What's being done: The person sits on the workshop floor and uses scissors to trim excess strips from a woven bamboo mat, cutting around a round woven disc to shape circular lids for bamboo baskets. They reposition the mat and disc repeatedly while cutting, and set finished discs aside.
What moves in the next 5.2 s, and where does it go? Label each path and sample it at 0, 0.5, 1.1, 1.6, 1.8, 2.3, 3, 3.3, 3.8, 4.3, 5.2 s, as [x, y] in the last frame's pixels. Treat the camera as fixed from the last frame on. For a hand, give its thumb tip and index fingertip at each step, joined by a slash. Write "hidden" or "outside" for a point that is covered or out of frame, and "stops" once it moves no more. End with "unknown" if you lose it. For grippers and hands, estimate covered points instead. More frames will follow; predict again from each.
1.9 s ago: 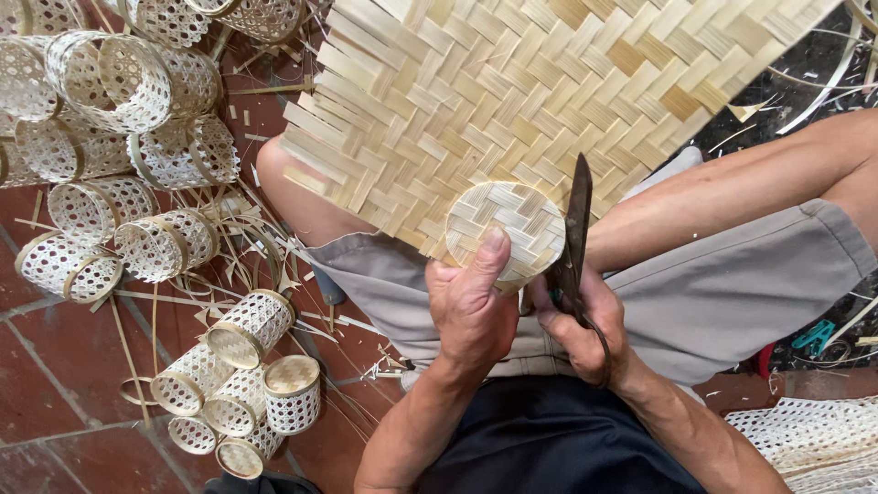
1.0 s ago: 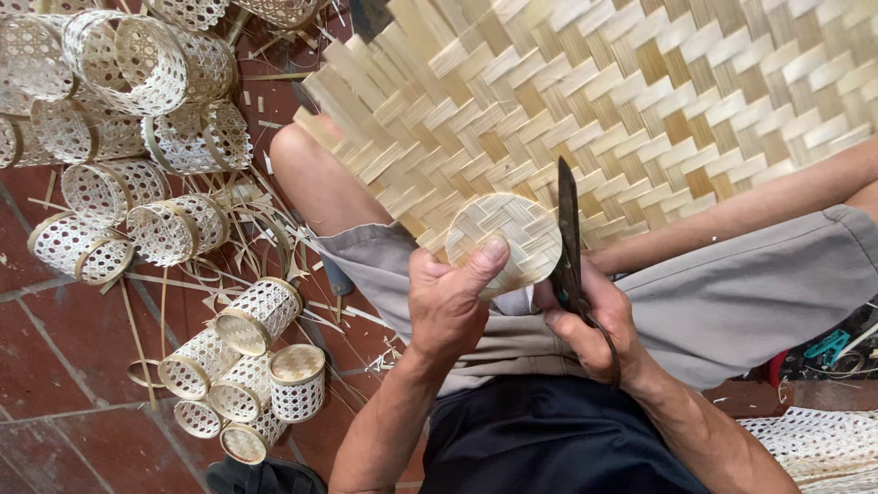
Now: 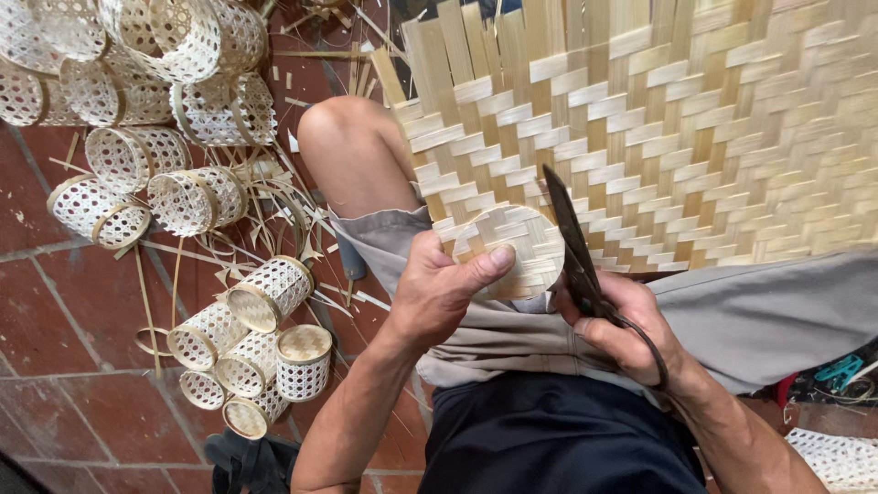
large dark metal scissors: [587, 285] [578, 285] [569, 274] [573, 251] [572, 241] [573, 228] [587, 183] [556, 104] [654, 105] [692, 161] [599, 204]
woven bamboo mat: [638, 144] [614, 134] [604, 131] [610, 92] [612, 83] [615, 86] [658, 57] [578, 21] stops
round woven disc template: [509, 251] [484, 265] [477, 263] [468, 253] [468, 251] [472, 253] [490, 229] [456, 205] [510, 190] [543, 169] [541, 152]
round woven bamboo lid disc: hidden hidden hidden hidden hidden hidden hidden [445, 180] [507, 169] [553, 149] [542, 140]
left hand: [506, 254]/[521, 231] [482, 269]/[498, 245] [471, 264]/[492, 245] [461, 252]/[492, 231] [461, 248]/[492, 227] [468, 252]/[494, 232] [480, 228]/[489, 218] [462, 205]/[484, 192] [475, 162]/[516, 157] [560, 171]/[549, 138] [553, 150]/[544, 123]
right hand: [583, 328]/[566, 310] [590, 337]/[555, 301] [580, 332]/[556, 304] [589, 303]/[547, 271] [580, 290]/[558, 268] [584, 282]/[558, 247] [602, 222]/[560, 178] [532, 186]/[509, 139] [570, 190]/[586, 125] [585, 203]/[629, 153] [569, 237]/[571, 203]

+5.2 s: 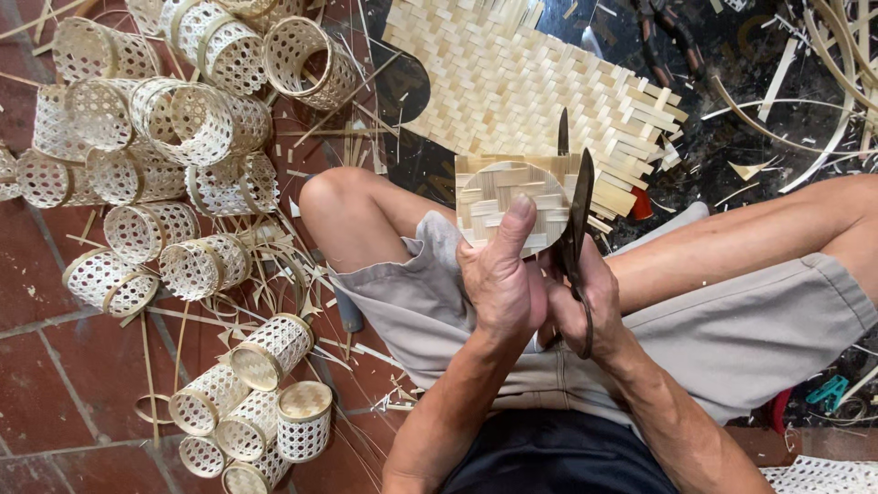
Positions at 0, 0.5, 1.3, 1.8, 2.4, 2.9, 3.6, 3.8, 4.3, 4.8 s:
large dark metal scissors: [573, 247] [572, 253] [577, 284] [583, 290] [597, 303] [597, 310] [586, 303] [587, 307] [587, 326] [583, 319]
round woven disc template: [513, 206] [509, 225] [508, 264] [516, 285] [519, 293] [518, 303] [525, 314] [523, 319] [514, 341] [519, 351]
round woven bamboo lid disc: [513, 196] [507, 213] [508, 255] [516, 275] [522, 285] [522, 295] hidden hidden hidden hidden
left hand: [522, 204]/[514, 182] [521, 227]/[511, 204] [526, 272]/[532, 250] [532, 295]/[542, 274] [534, 305]/[546, 283] [531, 319]/[542, 304] [534, 334]/[540, 311] [534, 340]/[542, 312] [524, 355]/[519, 330] [524, 368]/[518, 343]
right hand: [550, 278]/[548, 248] [561, 294]/[554, 267] [563, 317]/[546, 273] [569, 321]/[551, 275] [592, 332]/[566, 270] [602, 336]/[571, 282] [606, 332]/[571, 281] [608, 333]/[570, 296] [629, 343]/[586, 296] [625, 334]/[577, 293]

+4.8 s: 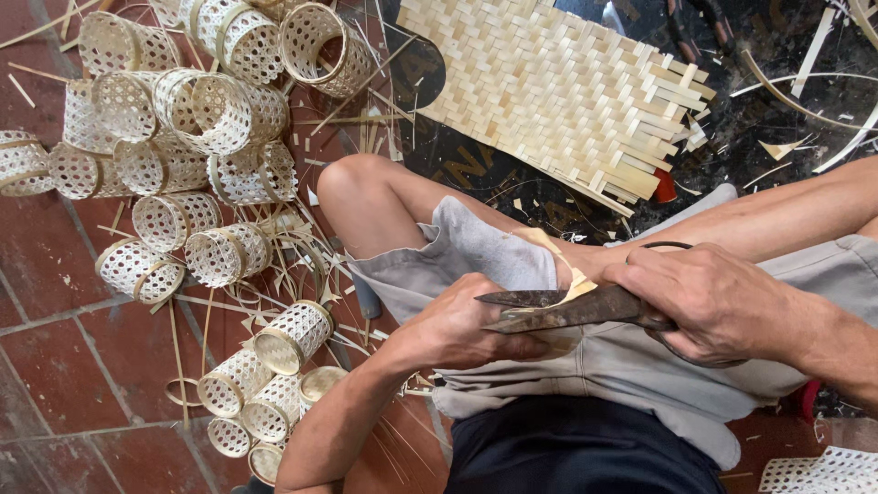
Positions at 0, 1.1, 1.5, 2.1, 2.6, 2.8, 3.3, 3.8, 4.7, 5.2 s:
large dark metal scissors: [604, 305] [660, 226] [653, 229] [583, 275] [590, 279] [596, 287] [602, 280] [618, 294] [678, 303] [670, 283]
round woven disc template: [538, 336] [534, 261] [489, 225] [513, 252] [516, 260] [516, 267] [531, 273] [527, 278] [531, 235] [637, 233]
left hand: [543, 354]/[536, 329] [523, 291]/[541, 234] [490, 220]/[489, 200] [522, 248]/[524, 225] [528, 261]/[534, 241] [528, 268]/[535, 245] [546, 273]/[553, 253] [541, 278]/[548, 257] [516, 235]/[528, 216] [558, 168]/[580, 171]
right hand: [648, 320]/[598, 278] [567, 273]/[581, 241] [591, 280]/[604, 225] [571, 311]/[556, 275] [583, 317]/[561, 257] [594, 317]/[563, 271] [603, 319]/[570, 274] [615, 312]/[585, 283] [676, 346]/[712, 296] [676, 244]/[665, 246]

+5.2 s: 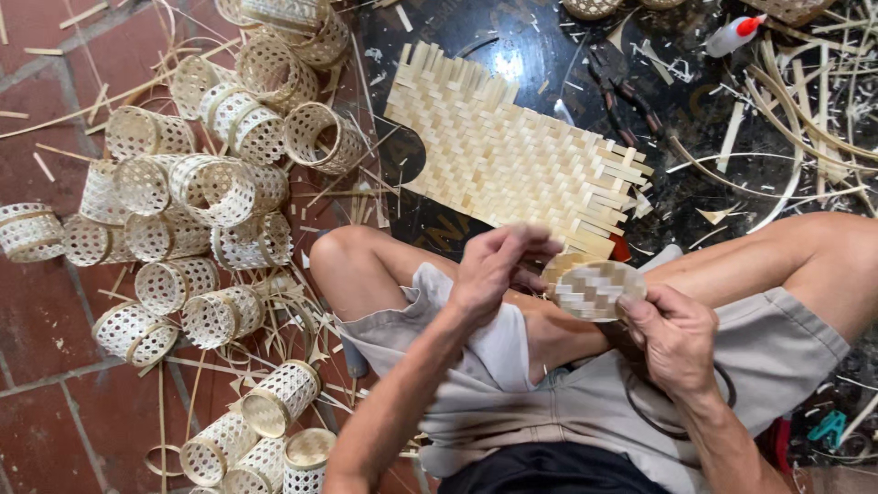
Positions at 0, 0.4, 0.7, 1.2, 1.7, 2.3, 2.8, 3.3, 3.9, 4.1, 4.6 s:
woven bamboo mat: [510, 154] [510, 154] [510, 154] [519, 164] [424, 284] [435, 287] [438, 272] [446, 276] [449, 275] stops
round woven disc template: [599, 291] [639, 255] [602, 271] [598, 280] [452, 299] [435, 267] [409, 342] stops
round woven bamboo lid disc: [567, 272] [567, 230] [524, 44] [521, 33] [521, 33] hidden hidden hidden hidden hidden hidden
left hand: [524, 236]/[543, 237] [550, 194]/[557, 201] [466, 20]/[438, 2] [402, 59]/[401, 73] [241, 284]/[275, 266] [377, 385]/[394, 341] [412, 358]/[404, 327] [410, 359]/[409, 333] [423, 352]/[415, 330] [414, 356]/[406, 329] [416, 343]/[410, 323]
right hand: [633, 300]/[624, 302] [664, 272]/[656, 282] [649, 294]/[633, 269] [628, 289]/[628, 264] [480, 286]/[469, 265] [455, 267]/[449, 249] [429, 332]/[422, 310] [410, 392]/[391, 319] [423, 375]/[393, 316] [414, 378]/[392, 317] [423, 379]/[392, 315]

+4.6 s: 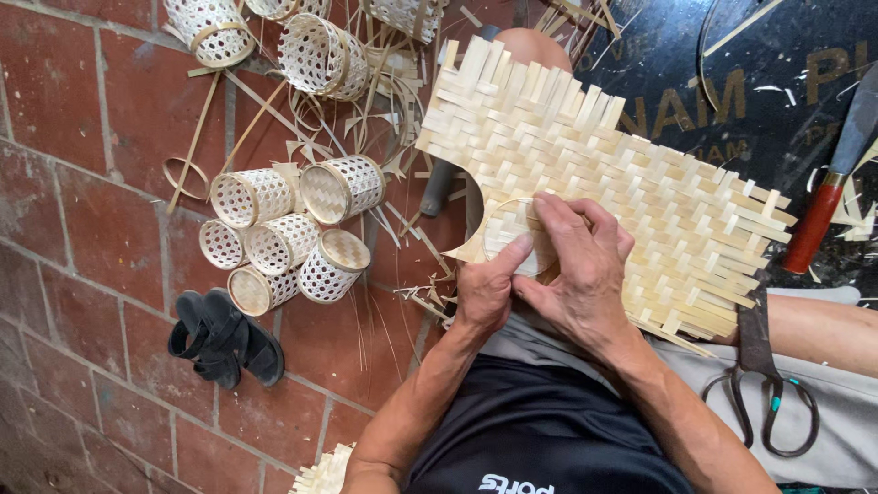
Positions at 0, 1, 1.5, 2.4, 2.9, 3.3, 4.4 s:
large dark metal scissors: [756, 357] [756, 357] [742, 352] [697, 328] [686, 331] [687, 324] [695, 342]
woven bamboo mat: [599, 195] [588, 115] [752, 15] [844, 121] [831, 149] [824, 156] [766, 204]
round woven disc template: [521, 236] [504, 181] [602, 107] [700, 208] [693, 213] [679, 221] [641, 256]
left hand: [525, 241]/[526, 215] [497, 185]/[506, 169] [590, 119]/[601, 87] [690, 213]/[706, 196] [677, 217]/[700, 196] [672, 230]/[685, 199] [628, 261]/[636, 240]
right hand: [518, 282]/[541, 203] [808, 382]/[846, 374] [721, 402]/[770, 390] [646, 343]/[694, 271] [636, 350]/[660, 284] [645, 341]/[645, 316] [683, 396]/[637, 357]

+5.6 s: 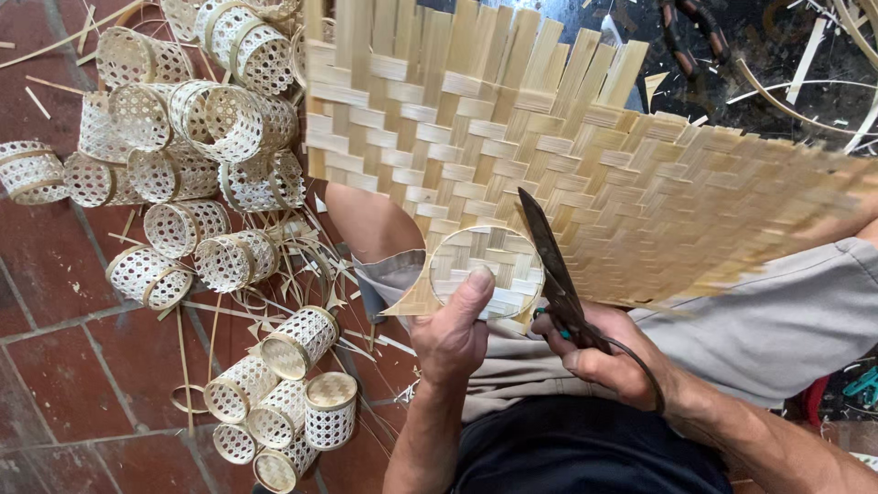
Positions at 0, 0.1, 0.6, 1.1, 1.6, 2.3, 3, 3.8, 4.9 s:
large dark metal scissors: [567, 305] [564, 307] [567, 307] [594, 298] [650, 291] [673, 290] [673, 299] [671, 273] [781, 172]
woven bamboo mat: [569, 172] [577, 167] [563, 162] [596, 152] [717, 110] [808, 102] outside outside [609, 93]
round woven disc template: [486, 272] [486, 276] [487, 284] [510, 275] [559, 273] [581, 289] [578, 324] [593, 307] [583, 204]
left hand: [490, 282]/[490, 271] [487, 280]/[489, 271] [478, 291]/[488, 272] [504, 274]/[515, 247] [554, 274]/[572, 248] [582, 289]/[581, 286] [583, 334]/[590, 301] [593, 317]/[616, 273] [555, 257]/[575, 212]
right hand: [570, 362]/[533, 331] [578, 364]/[550, 341] [576, 362]/[568, 345] [606, 359]/[572, 329] [660, 357]/[618, 319] [680, 357]/[698, 341] [699, 381]/[655, 320] [663, 334]/[657, 322] [618, 238]/[635, 199]

